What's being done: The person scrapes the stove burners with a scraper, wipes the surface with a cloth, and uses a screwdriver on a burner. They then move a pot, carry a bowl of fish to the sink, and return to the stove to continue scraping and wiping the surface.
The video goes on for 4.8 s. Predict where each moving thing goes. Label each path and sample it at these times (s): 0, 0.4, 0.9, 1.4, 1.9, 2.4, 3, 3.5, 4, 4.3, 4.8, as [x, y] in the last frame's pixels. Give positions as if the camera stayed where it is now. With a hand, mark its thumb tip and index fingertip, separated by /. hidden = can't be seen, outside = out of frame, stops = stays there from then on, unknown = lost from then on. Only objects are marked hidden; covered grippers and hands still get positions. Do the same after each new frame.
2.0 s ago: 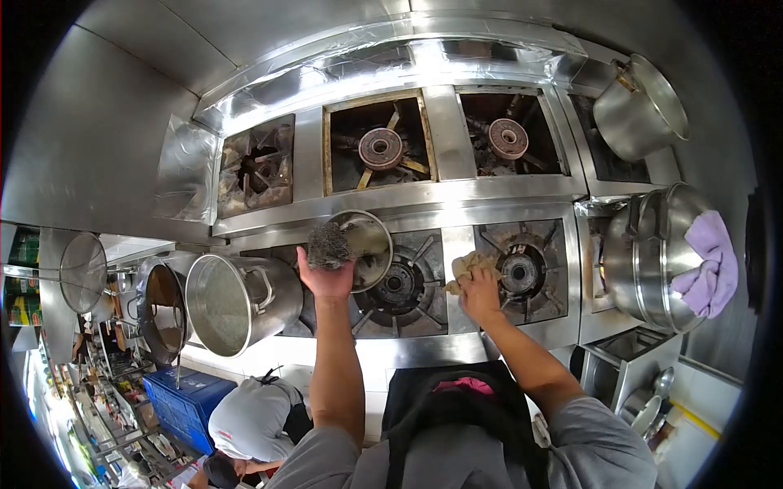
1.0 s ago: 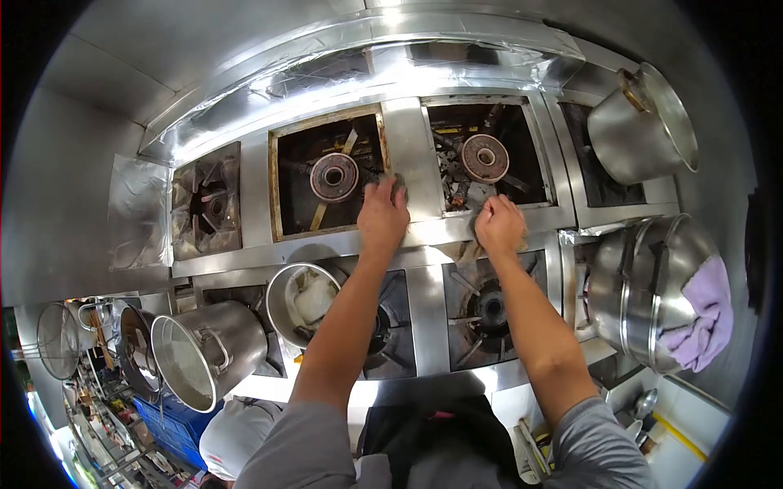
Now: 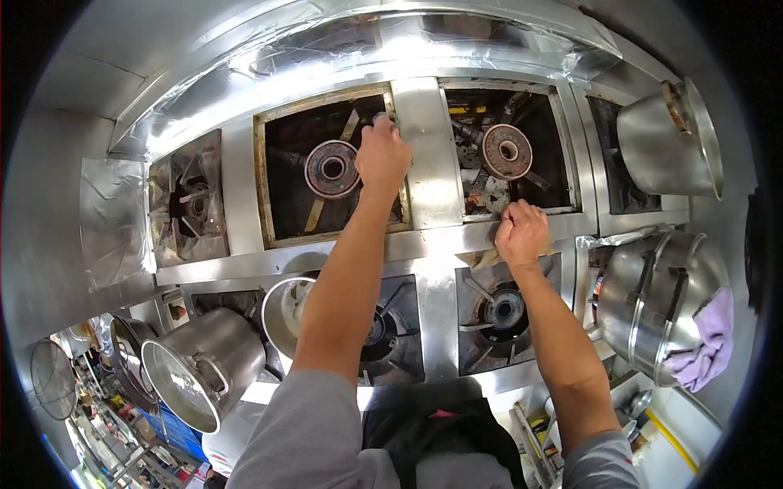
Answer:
steel wool scourer: [383, 121] [390, 139] [392, 162] [376, 109] [387, 130] [356, 222] [371, 218] [310, 227] [269, 137] [267, 162] [264, 155]
left hand: [397, 139]/[390, 132] [400, 148]/[391, 139] [403, 163]/[392, 153] [395, 121]/[383, 111] [395, 142]/[388, 134] [353, 233]/[355, 225] [369, 228]/[369, 221] [302, 241]/[304, 234] [251, 141]/[265, 137] [266, 172]/[263, 168] [267, 143]/[261, 133]

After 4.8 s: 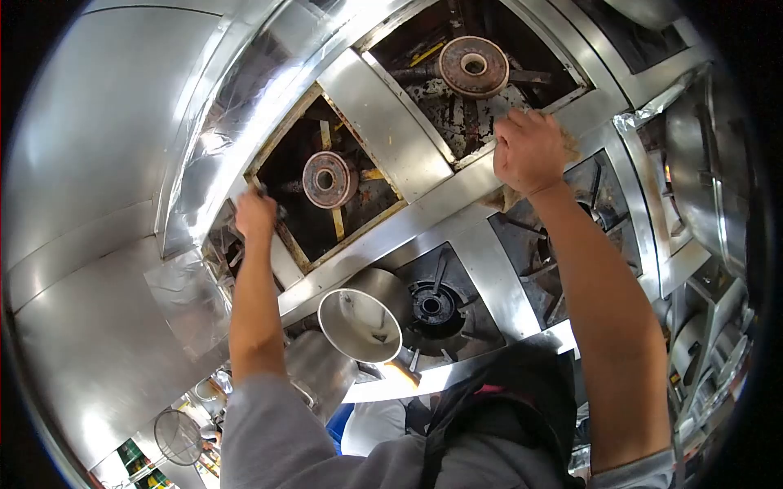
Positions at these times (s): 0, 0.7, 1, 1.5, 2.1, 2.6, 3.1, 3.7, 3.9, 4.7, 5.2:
steel wool scourer: [267, 200] [289, 236] [291, 239] [270, 206] [284, 231] [316, 256] [373, 223] [351, 227] [296, 177] [273, 134] [284, 123]
left hand: [262, 191]/[254, 186] [288, 230]/[279, 220] [293, 237]/[282, 230] [272, 207]/[262, 202] [288, 232]/[280, 229] [314, 268]/[315, 256] [375, 231]/[378, 215] [346, 235]/[352, 219] [301, 176]/[298, 156] [274, 138]/[274, 130] [281, 134]/[283, 122]
right hand: [504, 139]/[505, 136] [508, 138]/[508, 133] [511, 134]/[511, 128] [522, 126]/[521, 124] stops

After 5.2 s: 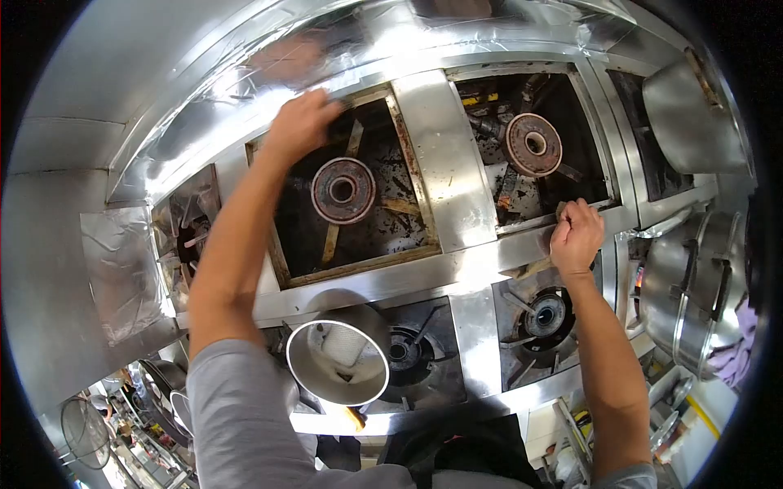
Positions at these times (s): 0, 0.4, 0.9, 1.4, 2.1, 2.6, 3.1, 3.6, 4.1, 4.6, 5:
steel wool scourer: [330, 108] [349, 100] [322, 105] [290, 119] [344, 98] [381, 92] [280, 156] [295, 154] [287, 158] [272, 161] [259, 162]
left hand: [319, 118]/[331, 106] [337, 109]/[347, 102] [319, 108]/[322, 106] [295, 114]/[293, 108] [339, 102]/[344, 95] [377, 83]/[377, 82] [279, 120]/[278, 121] [278, 130]/[275, 124] [270, 135]/[264, 133] [252, 139]/[245, 138] [244, 136]/[241, 137]

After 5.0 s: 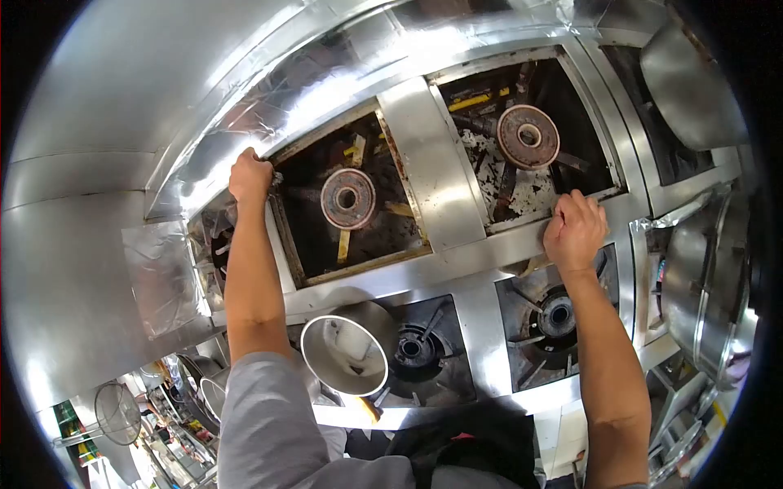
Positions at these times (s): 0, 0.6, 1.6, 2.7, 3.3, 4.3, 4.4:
steel wool scourer: [274, 178] [264, 177] [265, 210] [275, 206] [275, 205] [267, 170] [264, 168]
left hand: [258, 158]/[256, 158] [262, 167]/[264, 164] [268, 190]/[268, 187] [273, 192]/[275, 189] [274, 189]/[273, 187] [262, 165]/[254, 164] [263, 163]/[256, 163]

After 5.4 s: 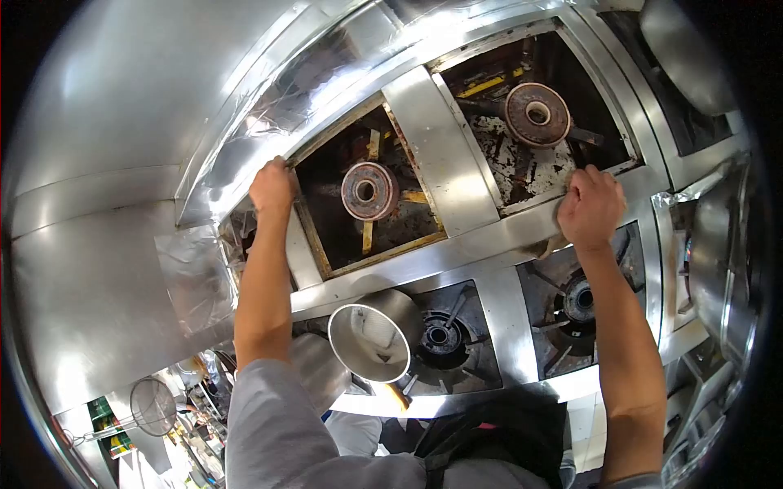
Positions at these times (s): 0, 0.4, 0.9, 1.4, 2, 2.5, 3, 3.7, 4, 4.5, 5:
steel wool scourer: [291, 171] [316, 153] [317, 179] [333, 169] [378, 118] [348, 149] [328, 163] [357, 136] [359, 138] [350, 124] hidden
left hand: [286, 164]/[283, 165] [309, 157]/[305, 155] [307, 163]/[302, 155] [322, 143]/[323, 138] [371, 115]/[375, 110] [332, 122]/[328, 126] [312, 139]/[310, 143] [338, 120]/[336, 126] [343, 120]/[339, 124] [343, 115]/[340, 122] [376, 102]/[376, 102]

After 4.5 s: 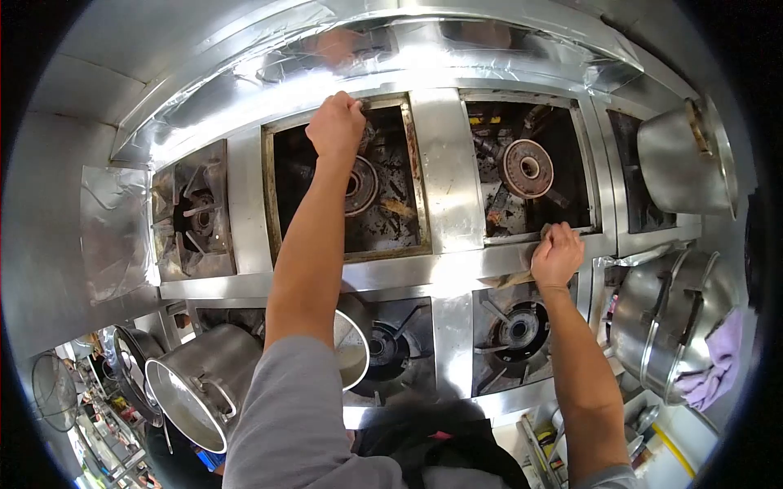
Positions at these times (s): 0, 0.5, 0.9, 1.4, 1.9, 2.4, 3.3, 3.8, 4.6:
steel wool scourer: [362, 111] hidden hidden hidden [399, 130] [398, 131] [390, 119] [394, 104] [398, 130]
left hand: [361, 100]/[352, 105] [400, 102]/[398, 101] [398, 95]/[388, 102] [398, 106]/[390, 109] [403, 119]/[400, 116] [403, 97]/[404, 93] [404, 133]/[395, 106] [405, 116]/[382, 102] [407, 141]/[393, 127]

